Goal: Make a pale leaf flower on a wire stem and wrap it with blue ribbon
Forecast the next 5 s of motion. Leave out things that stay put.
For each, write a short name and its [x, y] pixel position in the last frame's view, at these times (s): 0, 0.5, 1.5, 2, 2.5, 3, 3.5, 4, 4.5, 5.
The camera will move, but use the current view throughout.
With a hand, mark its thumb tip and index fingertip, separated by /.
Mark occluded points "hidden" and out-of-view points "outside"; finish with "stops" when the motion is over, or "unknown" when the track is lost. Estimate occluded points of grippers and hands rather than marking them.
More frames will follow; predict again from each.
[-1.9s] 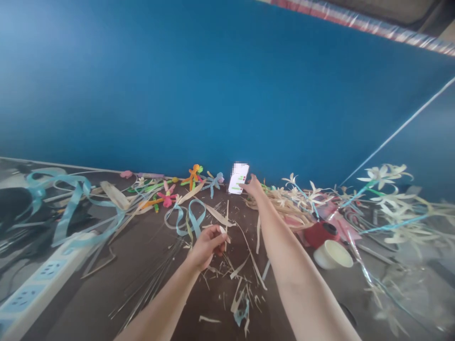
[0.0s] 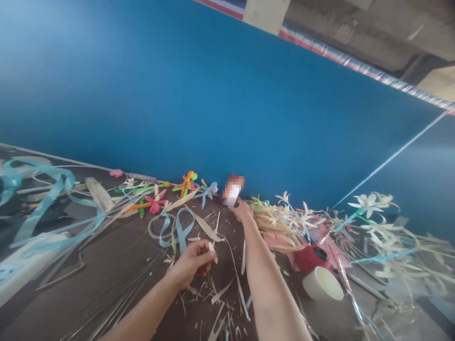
left hand: [216, 252]/[213, 258] [216, 252]/[213, 257] [218, 252]/[214, 256] [218, 252]/[214, 255] [218, 251]/[214, 255] [218, 252]/[213, 255] [219, 250]/[218, 256] [222, 254]/[221, 254] [212, 244]/[215, 249] [213, 240]/[212, 244]
right hand: [230, 207]/[235, 205] [235, 200]/[237, 199] [232, 198]/[237, 198] [230, 199]/[237, 198] [229, 196]/[243, 193] [242, 234]/[244, 224] [285, 329]/outside outside outside outside

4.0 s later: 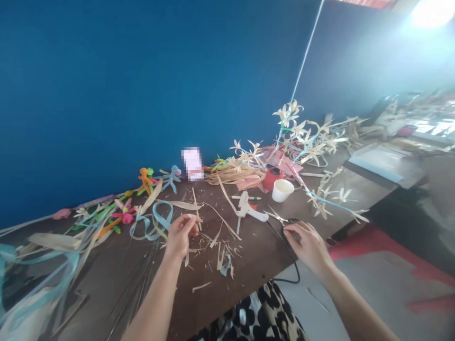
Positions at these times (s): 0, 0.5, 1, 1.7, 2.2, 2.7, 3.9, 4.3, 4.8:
black-handled scissors: [283, 222] [286, 226] [295, 231] [219, 240] [221, 243] [224, 245] [221, 246] stops
small pale leaf petal: [194, 219] [187, 219] [188, 215] [195, 218] [199, 225] [199, 228] [197, 230] stops
left hand: [196, 219]/[197, 220] [184, 217]/[191, 219] [184, 214]/[187, 218] [189, 214]/[191, 217] [195, 220]/[195, 224] [197, 223]/[195, 227] [194, 225]/[191, 230] [193, 227]/[190, 231] [190, 224]/[191, 230]
right hand: [288, 231]/[284, 231] [293, 235]/[296, 224] [302, 240]/[300, 236] [235, 248]/[237, 256] [235, 246]/[240, 251] [237, 249]/[242, 252] [234, 250]/[241, 252] stops

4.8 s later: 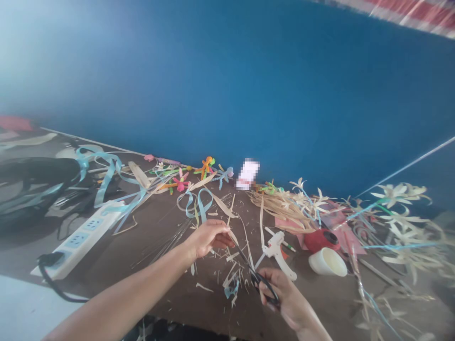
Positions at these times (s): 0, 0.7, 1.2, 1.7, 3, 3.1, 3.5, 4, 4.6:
black-handled scissors: [255, 274] [253, 274] [252, 274] [252, 273] [254, 278] [253, 278] [253, 276] [249, 273] [245, 283]
small pale leaf petal: [232, 237] [233, 239] [231, 239] [232, 239] [230, 250] [230, 250] [229, 249] [228, 249] [225, 247]
left hand: [232, 228]/[229, 232] [232, 230]/[228, 234] [230, 231]/[229, 236] [230, 231]/[228, 236] [234, 247]/[232, 248] [233, 248]/[231, 248] [234, 249]/[230, 249] [231, 247]/[229, 248] [229, 245]/[224, 247]
right hand: [258, 282]/[260, 287] [255, 280]/[257, 286] [254, 280]/[257, 286] [254, 278]/[258, 285] [253, 285]/[260, 286] [253, 285]/[260, 286] [253, 284]/[258, 286] [250, 281]/[255, 282] [246, 291]/[250, 290]

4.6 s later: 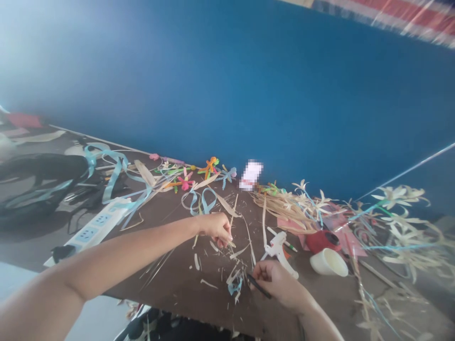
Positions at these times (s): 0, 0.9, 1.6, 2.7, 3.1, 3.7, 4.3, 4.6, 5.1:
black-handled scissors: [250, 278] [321, 300] [321, 293] stops
small pale leaf petal: [230, 243] [229, 229] [242, 254] [241, 252] [225, 236] [229, 257] [228, 238] [227, 235] [220, 236]
left hand: [234, 241]/[230, 243] [228, 228]/[227, 228] [245, 259]/[245, 255] [234, 249]/[230, 252] [222, 237]/[218, 238] [229, 250]/[226, 253] [231, 245]/[229, 248] [230, 243]/[227, 242] [220, 243]/[217, 245]
right hand: [251, 286]/[255, 286] [324, 310]/[332, 320] [249, 265]/[248, 261] [251, 256]/[251, 262] [266, 255]/[260, 259] [233, 262]/[232, 273] [242, 265]/[240, 275] [256, 247]/[253, 248] [245, 224]/[246, 225]

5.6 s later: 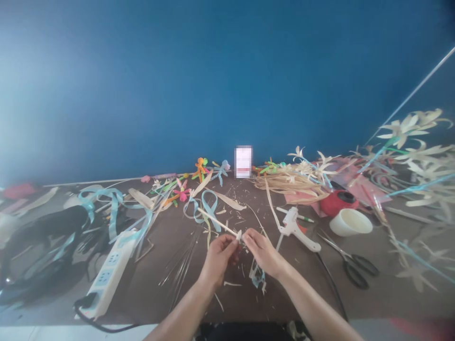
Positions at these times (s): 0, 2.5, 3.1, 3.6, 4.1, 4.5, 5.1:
thin pale stem: [220, 224] [246, 232] [242, 237] [264, 237] [276, 237] stops
right hand: [245, 237]/[247, 246] [269, 249]/[268, 250] [267, 254]/[266, 256] [287, 261]/[286, 265] [297, 263]/[296, 258] [300, 264]/[292, 249] [299, 265]/[292, 250]

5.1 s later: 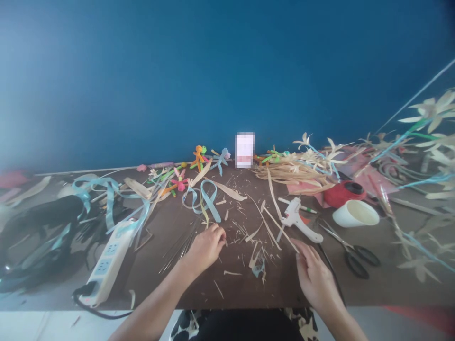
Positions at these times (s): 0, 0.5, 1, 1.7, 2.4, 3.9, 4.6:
broad pale leaf strip: [231, 192] [231, 192] [231, 192] [231, 192] [231, 192] [222, 189] [215, 198]
left hand: [223, 240]/[225, 240] [223, 243]/[224, 245] [227, 219]/[228, 220] [219, 203]/[221, 198] [223, 212]/[227, 208] [238, 203]/[244, 202] [218, 226]/[222, 220]

